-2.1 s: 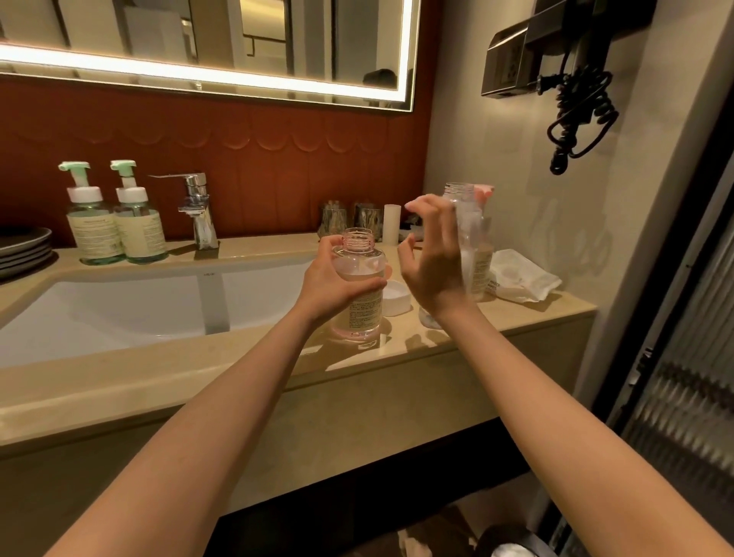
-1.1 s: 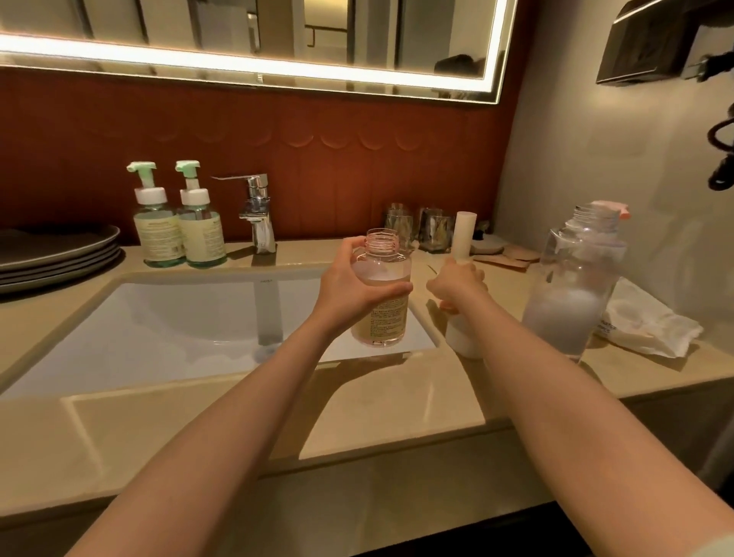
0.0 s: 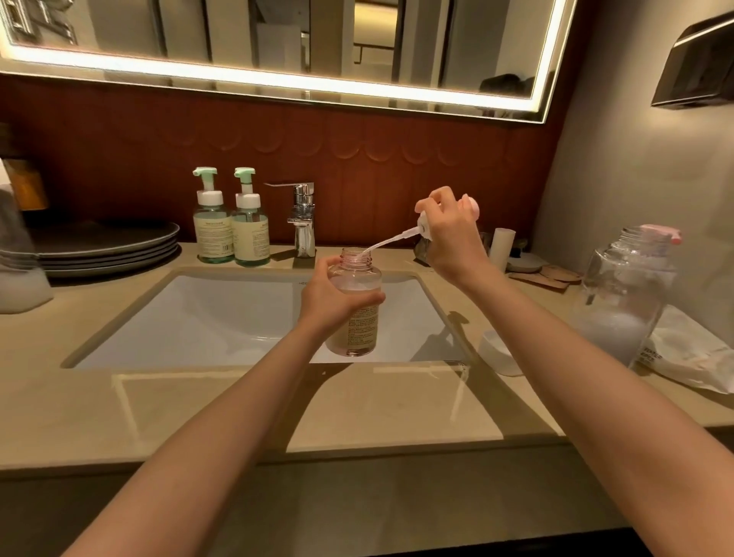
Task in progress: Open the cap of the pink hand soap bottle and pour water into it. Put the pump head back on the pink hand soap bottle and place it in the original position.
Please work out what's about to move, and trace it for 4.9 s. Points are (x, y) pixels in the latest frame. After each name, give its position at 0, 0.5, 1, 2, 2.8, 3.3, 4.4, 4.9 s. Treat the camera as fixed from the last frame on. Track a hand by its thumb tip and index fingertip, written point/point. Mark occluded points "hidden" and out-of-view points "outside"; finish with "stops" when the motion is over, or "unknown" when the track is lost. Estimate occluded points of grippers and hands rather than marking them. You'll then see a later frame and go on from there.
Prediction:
pink hand soap bottle: (354, 309) (364, 313) (377, 312) (375, 311) (371, 312) (373, 312) (373, 315) (379, 317)
pink pump head with white collar: (443, 221) (386, 200) (387, 225) (375, 234) (374, 230) (380, 227) (383, 230) (388, 228)
left hand: (384, 289)/(342, 255) (393, 295)/(358, 257) (401, 287)/(367, 251) (401, 287)/(363, 255) (398, 289)/(361, 255) (400, 288)/(366, 254) (404, 290)/(367, 257) (410, 291)/(374, 257)
right hand: (439, 240)/(422, 208) (391, 252)/(357, 228) (389, 292)/(353, 251) (390, 238)/(383, 233) (372, 243)/(369, 236) (358, 250)/(376, 233) (359, 246)/(383, 238) (361, 248)/(378, 243)

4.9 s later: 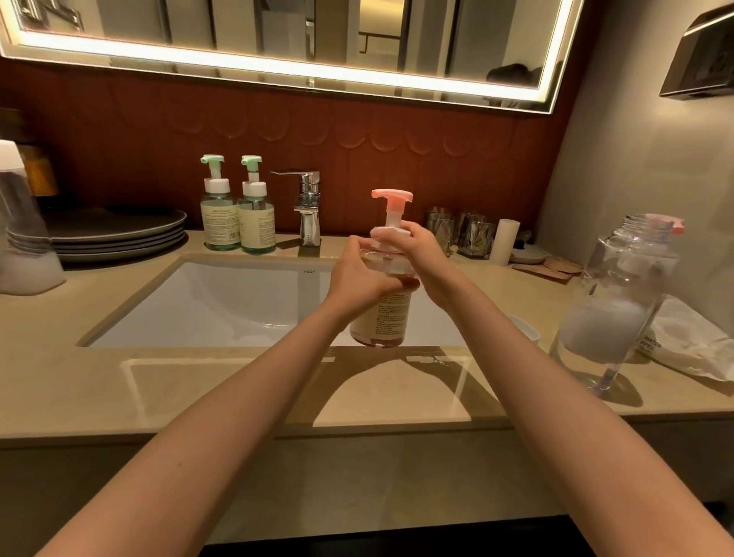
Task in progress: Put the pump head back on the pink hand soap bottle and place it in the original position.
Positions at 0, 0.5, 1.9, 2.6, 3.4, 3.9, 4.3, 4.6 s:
pink hand soap bottle: (383, 302) (386, 296) (363, 238) (358, 234) (355, 225) (356, 215) stops
pink pump head with white collar: (393, 215) (395, 214) (369, 189) (360, 186) stops
left hand: (414, 277)/(379, 244) (411, 276)/(376, 240) (364, 216)/(349, 211) (359, 231)/(348, 219) (357, 219)/(356, 221) (409, 189)/(416, 189) (506, 171)/(513, 177) (573, 188)/(575, 186)
right hand: (367, 234)/(383, 230) (368, 230)/(387, 220) (350, 250)/(372, 221) (355, 243)/(377, 222) (366, 230)/(376, 219) (412, 206)/(416, 202) (506, 184)/(513, 166) (602, 201)/(610, 191)

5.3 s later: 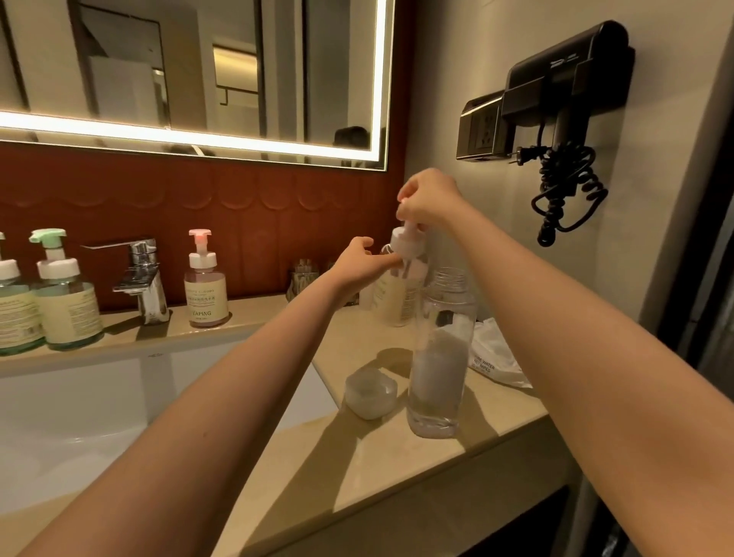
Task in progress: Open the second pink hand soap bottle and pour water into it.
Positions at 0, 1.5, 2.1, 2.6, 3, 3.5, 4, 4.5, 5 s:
pink hand soap bottle: (398, 289) (211, 359) (208, 360) (212, 366) (220, 365) (218, 367) (225, 371) (231, 377) (239, 379)
pink pump head with white collar: (409, 227) (198, 260) (196, 269) (203, 278) (207, 277) (206, 279) (208, 288) (279, 230) (326, 250)
left hand: (405, 263)/(371, 240) (236, 311)/(242, 294) (235, 307)/(215, 301) (240, 317)/(214, 301) (243, 319)/(222, 303) (239, 318)/(220, 305) (248, 324)/(226, 311) (265, 329)/(244, 324) (271, 333)/(244, 327)
right hand: (396, 210)/(395, 202) (205, 280)/(226, 259) (181, 278)/(216, 284) (157, 294)/(211, 293) (166, 295)/(209, 287) (197, 297)/(230, 271) (191, 307)/(213, 294) (260, 229)/(281, 226) (324, 264)/(343, 242)

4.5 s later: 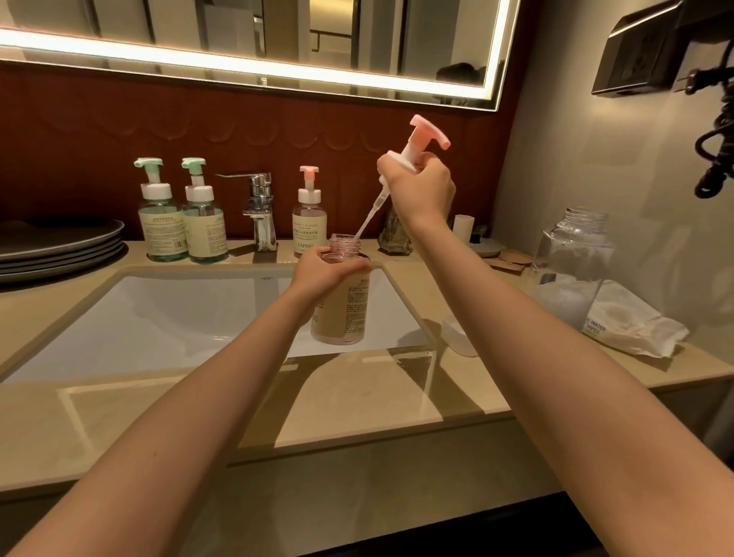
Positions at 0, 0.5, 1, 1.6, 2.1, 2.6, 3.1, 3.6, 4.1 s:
pink hand soap bottle: (341, 296) (346, 300) (356, 302) (370, 305) (394, 304) (419, 311) stops
pink pump head with white collar: (412, 152) (446, 181) (422, 287) (422, 294) (463, 306) stops
large clear plastic water bottle: (568, 278) (568, 278) (568, 278) (568, 278) (568, 278) (568, 278) (526, 290) (533, 269) (528, 262)
left hand: (375, 256)/(353, 252) (379, 261)/(351, 256) (385, 263)/(361, 257) (402, 263)/(375, 254) (425, 265)/(398, 257) (455, 269)/(414, 253) (463, 278)/(421, 251) (457, 292)/(418, 253) (458, 295)/(416, 255)
right hand: (384, 155)/(399, 156) (434, 199)/(456, 178) (431, 290)/(428, 283) (426, 296)/(427, 289) (451, 241)/(441, 212) (530, 234)/(602, 191) (489, 261)/(537, 225) (481, 267)/(489, 205) (483, 269)/(474, 210)

